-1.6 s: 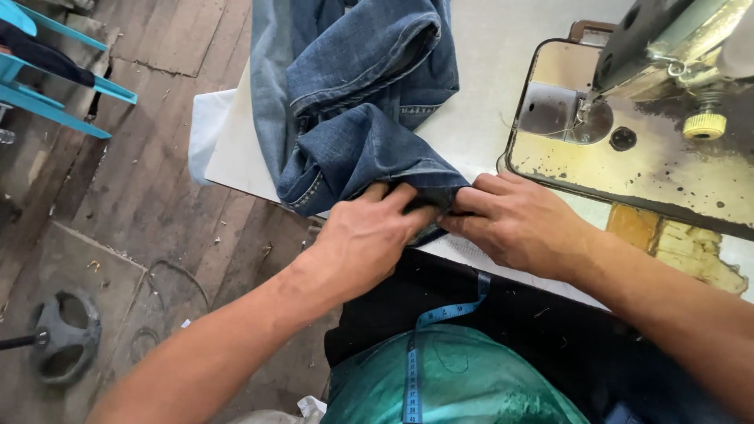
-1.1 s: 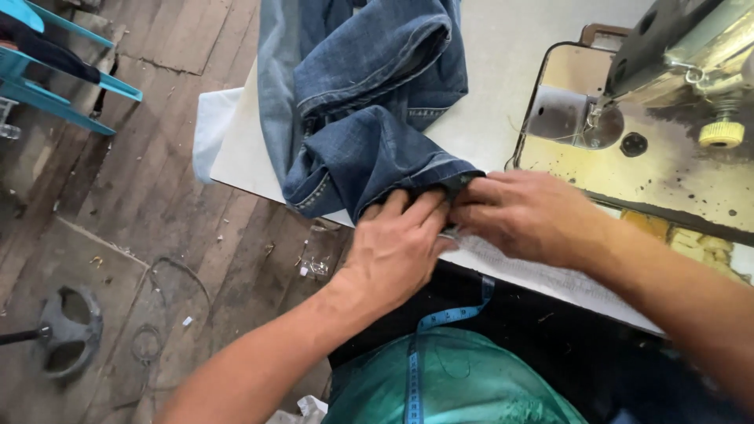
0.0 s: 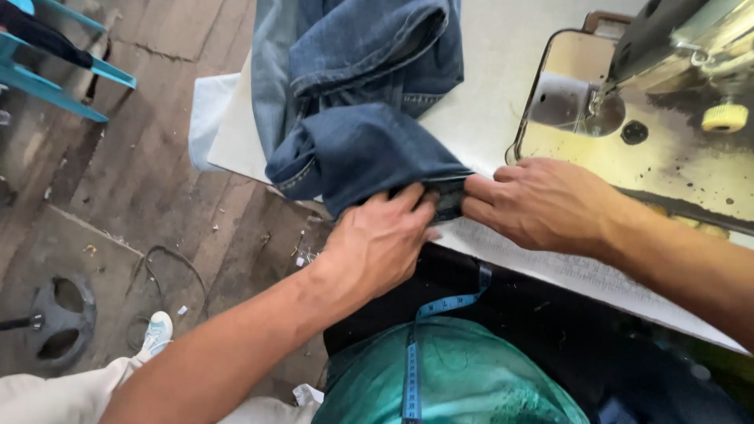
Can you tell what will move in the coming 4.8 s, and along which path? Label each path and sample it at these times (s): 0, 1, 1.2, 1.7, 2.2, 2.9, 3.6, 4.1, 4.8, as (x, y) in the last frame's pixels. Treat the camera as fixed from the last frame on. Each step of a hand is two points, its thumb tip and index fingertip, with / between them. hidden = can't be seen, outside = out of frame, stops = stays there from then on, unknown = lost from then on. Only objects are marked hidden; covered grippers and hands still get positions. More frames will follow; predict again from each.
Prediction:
left hand: (429, 236)/(430, 211) (437, 249)/(448, 200) (442, 252)/(448, 198) (437, 242)/(445, 208) (441, 231)/(435, 214) (443, 217)/(439, 215) (437, 209)/(438, 207) (432, 217)/(451, 200) (429, 221)/(449, 203)
right hand: (490, 212)/(477, 208) (499, 287)/(469, 234) (612, 351)/(624, 284) (459, 242)/(446, 204) (477, 215)/(448, 201) (478, 178)/(469, 184) (470, 185)/(478, 183) (463, 183)/(484, 179) (495, 197)/(518, 211)

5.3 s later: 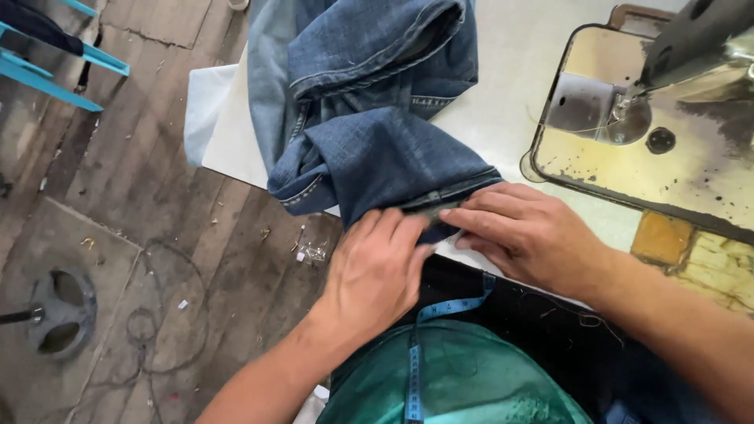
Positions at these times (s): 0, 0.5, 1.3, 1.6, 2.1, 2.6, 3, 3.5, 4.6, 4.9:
blue denim jeans: (363, 101) (363, 105) (365, 106) (367, 107) (368, 105) (369, 105) (366, 104) (357, 103) (384, 15) (389, 15)
left hand: (426, 246)/(427, 227) (422, 276)/(396, 278) (448, 260)/(433, 265) (441, 255)/(439, 251) (423, 257)/(443, 243) (445, 261)/(442, 253) (441, 260)/(441, 265) (425, 278)/(442, 265) (448, 132)/(461, 130) (562, 108)/(558, 104)
right hand: (456, 246)/(443, 214) (448, 241)/(446, 231) (479, 214)/(466, 221) (480, 212)/(466, 220) (469, 218)/(466, 224) (471, 223)/(467, 223) (476, 214)/(469, 225) (470, 211)/(470, 213) (461, 220)/(454, 204) (542, 188)/(545, 164)

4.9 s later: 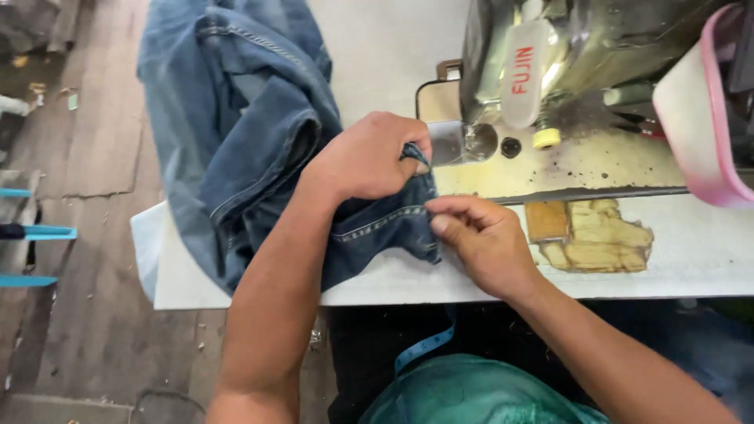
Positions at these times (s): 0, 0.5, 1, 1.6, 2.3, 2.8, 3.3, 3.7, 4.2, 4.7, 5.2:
blue denim jeans: (262, 147) (262, 147) (272, 139) (276, 135) (282, 126) (287, 110) (288, 114) (287, 111) (289, 113) (282, 146) (288, 163)
left hand: (420, 162)/(418, 159) (428, 164)/(420, 167) (444, 161)/(444, 158) (432, 171)/(436, 174) (451, 144)/(453, 140) (472, 120)/(467, 106) (454, 110)/(443, 119) (446, 111)/(439, 116) (458, 108)/(458, 102) (454, 161)/(453, 139) (456, 166)/(460, 171)
right hand: (438, 223)/(432, 204) (448, 226)/(441, 222) (460, 221)/(454, 217) (457, 226)/(449, 221) (477, 202)/(470, 198) (479, 188)/(487, 180) (477, 181)/(479, 173) (480, 185)/(487, 183) (481, 170)/(478, 170) (497, 144)/(509, 152) (476, 156)/(478, 147)

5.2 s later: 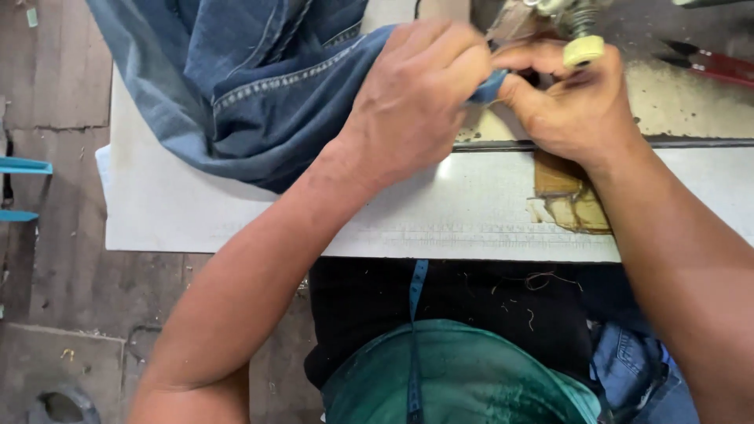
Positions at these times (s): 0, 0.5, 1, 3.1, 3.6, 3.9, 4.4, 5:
blue denim jeans: (242, 65) (252, 61) (247, 88) (253, 83) (259, 80) (259, 78) (259, 74) (251, 43)
left hand: (458, 81)/(463, 86) (466, 77)/(476, 64) (473, 85)/(479, 65) (482, 62)/(472, 66) (488, 60)/(482, 44) unknown
right hand: (485, 73)/(488, 61) (482, 89)/(503, 62) (511, 67)/(505, 70) unknown

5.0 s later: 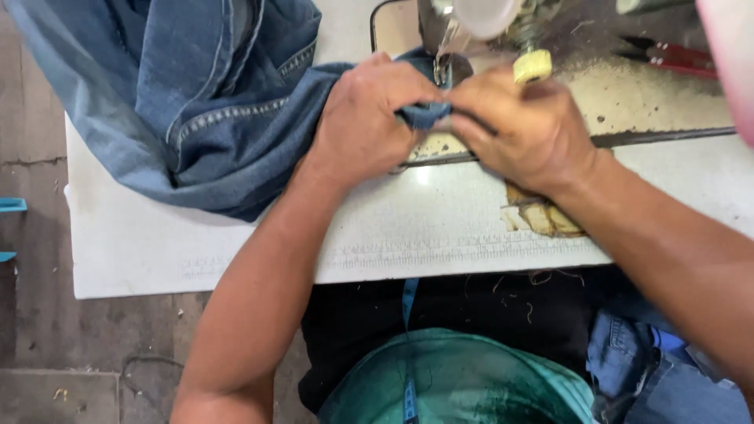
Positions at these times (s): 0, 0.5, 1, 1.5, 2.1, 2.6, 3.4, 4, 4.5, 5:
blue denim jeans: (194, 85) (185, 57) (189, 49) (186, 49) (179, 50) (176, 53) (179, 51) (177, 52) (180, 51) (179, 46)
left hand: (462, 119)/(446, 111) (402, 138)/(435, 122) (398, 128)/(435, 103) (404, 127)/(431, 101) (403, 126)/(424, 104) (404, 128)/(424, 104) (405, 124)/(427, 103) (401, 129)/(435, 89) (404, 134)/(439, 91) (406, 138)/(440, 89)
right hand: (437, 127)/(445, 92) (448, 134)/(446, 122) (458, 136)/(443, 126) (454, 141)/(439, 132) (448, 130)/(438, 126) (438, 117)/(437, 118) (447, 123)/(440, 120) (449, 130)/(441, 119) (446, 127)/(438, 116) (448, 124)/(441, 116)

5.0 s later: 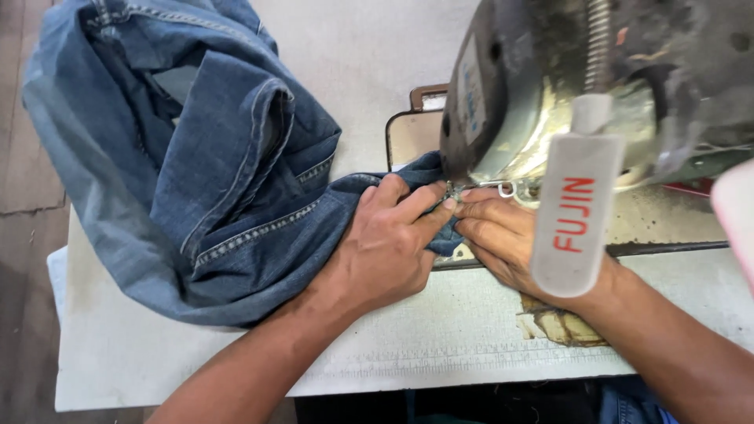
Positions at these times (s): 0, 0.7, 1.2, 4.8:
blue denim jeans: (203, 165) (200, 162) (202, 152) (219, 274)
left hand: (420, 243)/(453, 200) (425, 245)/(447, 202) (430, 246)/(449, 203) (445, 248)/(453, 245)
right hand: (463, 237)/(456, 229) (476, 239)/(465, 231) (472, 237)/(460, 222) (465, 205)/(461, 215)

